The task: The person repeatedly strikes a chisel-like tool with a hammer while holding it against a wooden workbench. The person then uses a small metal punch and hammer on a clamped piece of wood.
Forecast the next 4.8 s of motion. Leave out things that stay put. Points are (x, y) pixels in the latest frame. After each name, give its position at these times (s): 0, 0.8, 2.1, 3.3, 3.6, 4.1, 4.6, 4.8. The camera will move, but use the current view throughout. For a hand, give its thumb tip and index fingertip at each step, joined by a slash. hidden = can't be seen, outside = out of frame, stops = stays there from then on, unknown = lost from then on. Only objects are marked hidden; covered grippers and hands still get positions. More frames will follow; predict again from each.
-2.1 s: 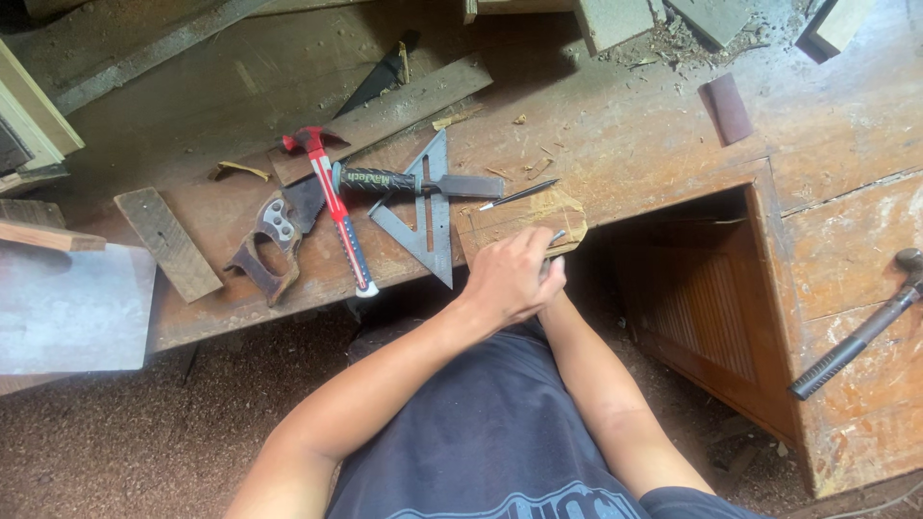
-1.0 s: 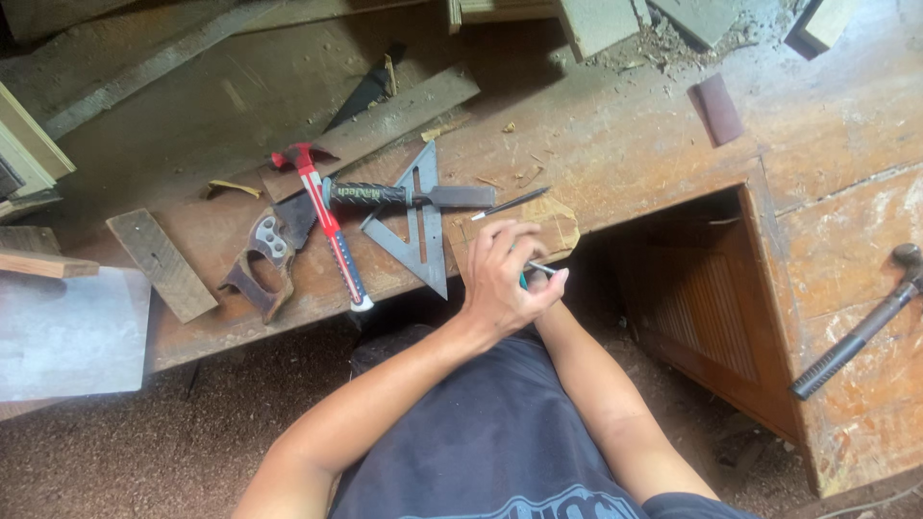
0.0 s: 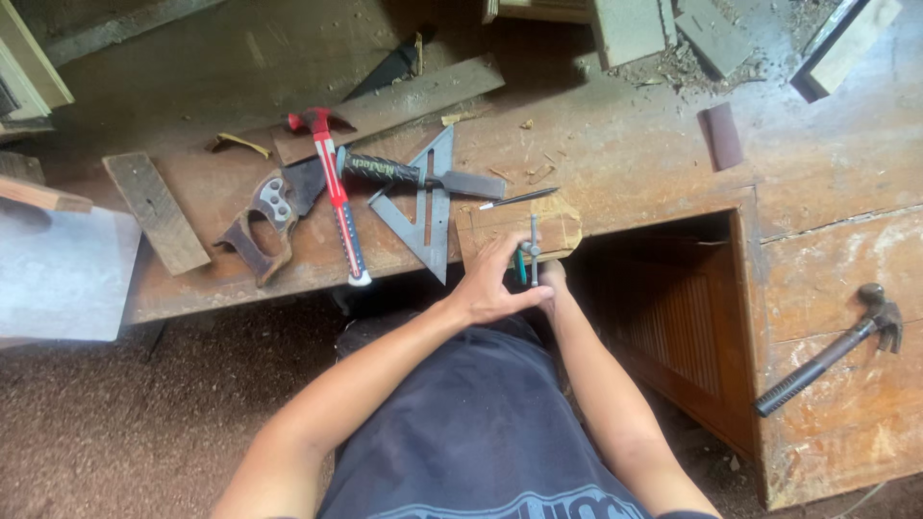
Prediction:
red claw hammer with flag-pattern handle: (336, 190) (336, 190) (336, 190) (336, 190) (336, 190) (331, 182) (411, 166) (511, 126)
green C-clamp with metal T-handle: (526, 258) (520, 242) (509, 229) (512, 235) (495, 253) stops
left hand: (547, 294)/(535, 229) (535, 268)/(529, 225) (513, 214)/(506, 211) (525, 219)/(506, 208) (403, 256)/(374, 236) (357, 231)/(335, 228) (449, 253)/(429, 241) (500, 252)/(476, 220)
right hand: (541, 238)/(525, 237) (523, 180)/(518, 169) (565, 130)/(552, 183) (583, 185)/(578, 225) (565, 187)/(555, 196) (512, 196)/(508, 204) (479, 230)/(469, 210) (491, 216)/(477, 206)

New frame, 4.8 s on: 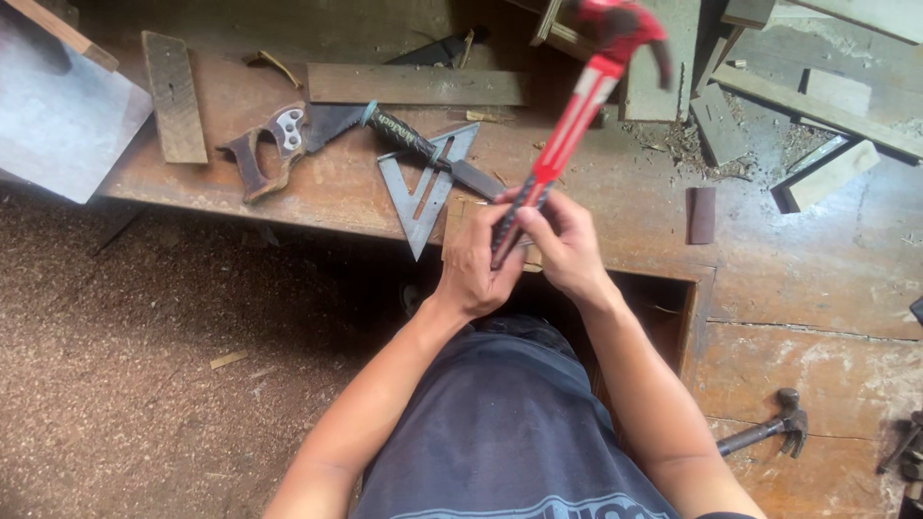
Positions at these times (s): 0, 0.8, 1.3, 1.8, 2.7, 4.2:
red claw hammer with flag-pattern handle: (567, 133) (576, 214) (586, 202) (639, 170) (651, 202) (633, 221)
green C-clamp with metal T-handle: (500, 250) (501, 249) (524, 246) (531, 240) (531, 233) (520, 246)
left hand: (520, 247)/(506, 209) (485, 203)/(496, 196) (507, 199)/(515, 188) (510, 195)/(519, 183) (513, 192)/(522, 176) (529, 240)/(526, 233)
right hand: (521, 211)/(508, 197) (600, 260)/(612, 246) (625, 237)/(612, 206) (650, 205)/(662, 203) (676, 229)/(681, 226) (646, 254)/(655, 255)

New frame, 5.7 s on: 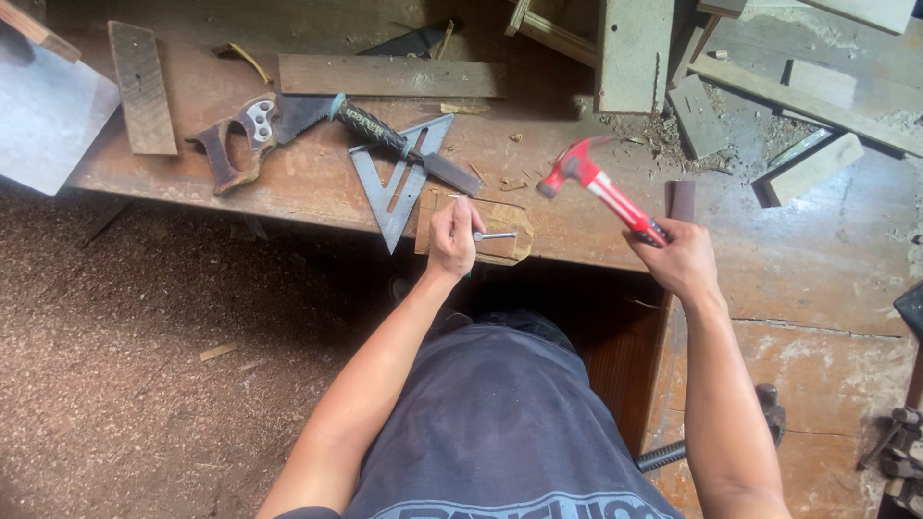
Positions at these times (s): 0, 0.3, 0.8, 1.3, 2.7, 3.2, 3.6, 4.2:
red claw hammer with flag-pattern handle: (617, 202) (619, 203) (601, 201) (546, 194) (538, 196) stops
green C-clamp with metal T-handle: (476, 239) (476, 238) (473, 239) (473, 243) (468, 237) (466, 251) stops
left hand: (462, 198)/(477, 225) (461, 191)/(480, 191) (462, 229)/(479, 215) (481, 244)/(479, 221) (491, 230)/(468, 208) (443, 266)/(433, 252) (402, 251)/(441, 236) (402, 244)/(431, 227)
right hand: (623, 236)/(638, 238) (641, 228)/(651, 221) (614, 234)/(628, 234) (553, 225)/(569, 224) (482, 200)/(476, 236) (480, 196)/(477, 232) (474, 200)/(470, 236) (474, 202)/(472, 236)

